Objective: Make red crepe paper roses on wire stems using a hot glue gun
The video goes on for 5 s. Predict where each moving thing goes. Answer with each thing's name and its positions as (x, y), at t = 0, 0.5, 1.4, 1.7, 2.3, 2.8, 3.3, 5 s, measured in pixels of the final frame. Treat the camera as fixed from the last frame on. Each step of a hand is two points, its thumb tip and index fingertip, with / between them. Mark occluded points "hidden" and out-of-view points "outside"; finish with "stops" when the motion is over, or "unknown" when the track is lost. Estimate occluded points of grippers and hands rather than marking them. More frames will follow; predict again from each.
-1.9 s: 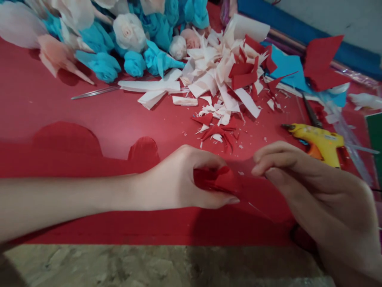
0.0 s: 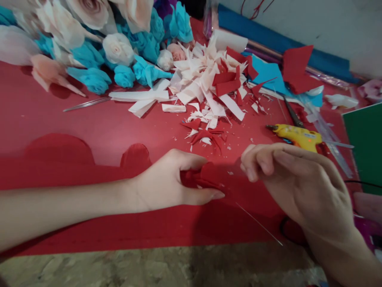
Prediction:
red crepe paper rose on wire stem: (205, 177) (205, 177) (205, 177) (205, 177) (207, 181) (208, 181) (207, 177) (211, 172)
left hand: (222, 192)/(214, 182) (220, 193)/(213, 185) (220, 193)/(212, 182) (220, 192)/(213, 180) (219, 198)/(214, 187) (221, 198)/(218, 186) (219, 195)/(224, 184) (218, 187)/(219, 182)
right hand: (276, 154)/(271, 178) (280, 159)/(302, 192) (256, 163)/(253, 179) (242, 171)/(239, 159) (224, 187)/(221, 180) (233, 184)/(224, 181) (235, 189)/(234, 175) unknown

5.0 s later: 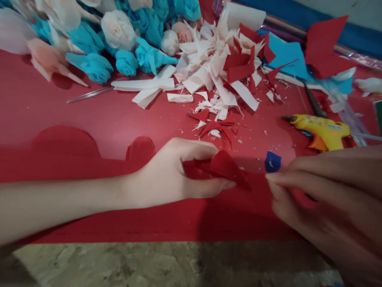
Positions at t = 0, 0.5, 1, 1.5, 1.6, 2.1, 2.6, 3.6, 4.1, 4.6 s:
red crepe paper rose on wire stem: (222, 167) (222, 165) (222, 165) (219, 167) (219, 170) (220, 171) (215, 171) (214, 176) (212, 176) (214, 170)
left hand: (231, 184)/(231, 178) (230, 182)/(230, 177) (231, 182)/(229, 176) (223, 182)/(237, 171) (222, 182)/(241, 170) (229, 191)/(241, 167) (225, 180)/(229, 169) (230, 193)/(239, 171) (229, 190)/(239, 176) (226, 182)/(234, 171)

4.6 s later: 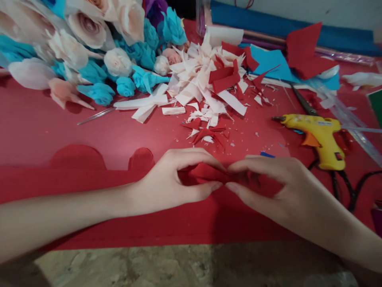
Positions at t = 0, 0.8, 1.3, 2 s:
red crepe paper rose on wire stem: (205, 173) (205, 172) (212, 175) (213, 175)
yellow hot glue gun: (318, 130) (318, 130) (330, 123) (326, 122)
right hand: (232, 184)/(228, 176) (235, 183)/(232, 175) (356, 123)/(351, 128) (332, 138)/(329, 132)

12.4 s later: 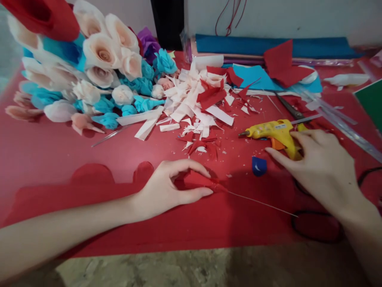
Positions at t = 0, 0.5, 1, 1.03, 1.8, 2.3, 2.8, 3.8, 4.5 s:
right hand: (274, 148)/(288, 140) (231, 179)/(226, 179) (228, 181)/(226, 184) (228, 181)/(226, 184) (223, 185)/(224, 187) (227, 184)/(223, 186) unknown

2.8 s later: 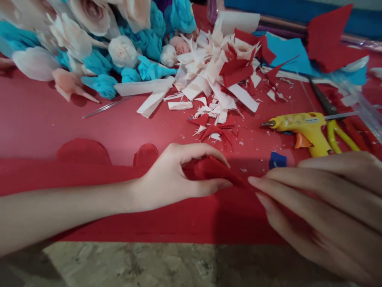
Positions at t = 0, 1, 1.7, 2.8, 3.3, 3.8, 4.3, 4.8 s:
red crepe paper rose on wire stem: (214, 170) (212, 169) (211, 168) (213, 175) (214, 177) (213, 177) (211, 171) (272, 113)
left hand: (226, 185)/(227, 170) (227, 182)/(228, 168) (227, 184)/(227, 169) (227, 192)/(233, 175) (229, 193)/(234, 180) (228, 193)/(232, 179) (228, 188)/(232, 161) (279, 176)/(266, 145)

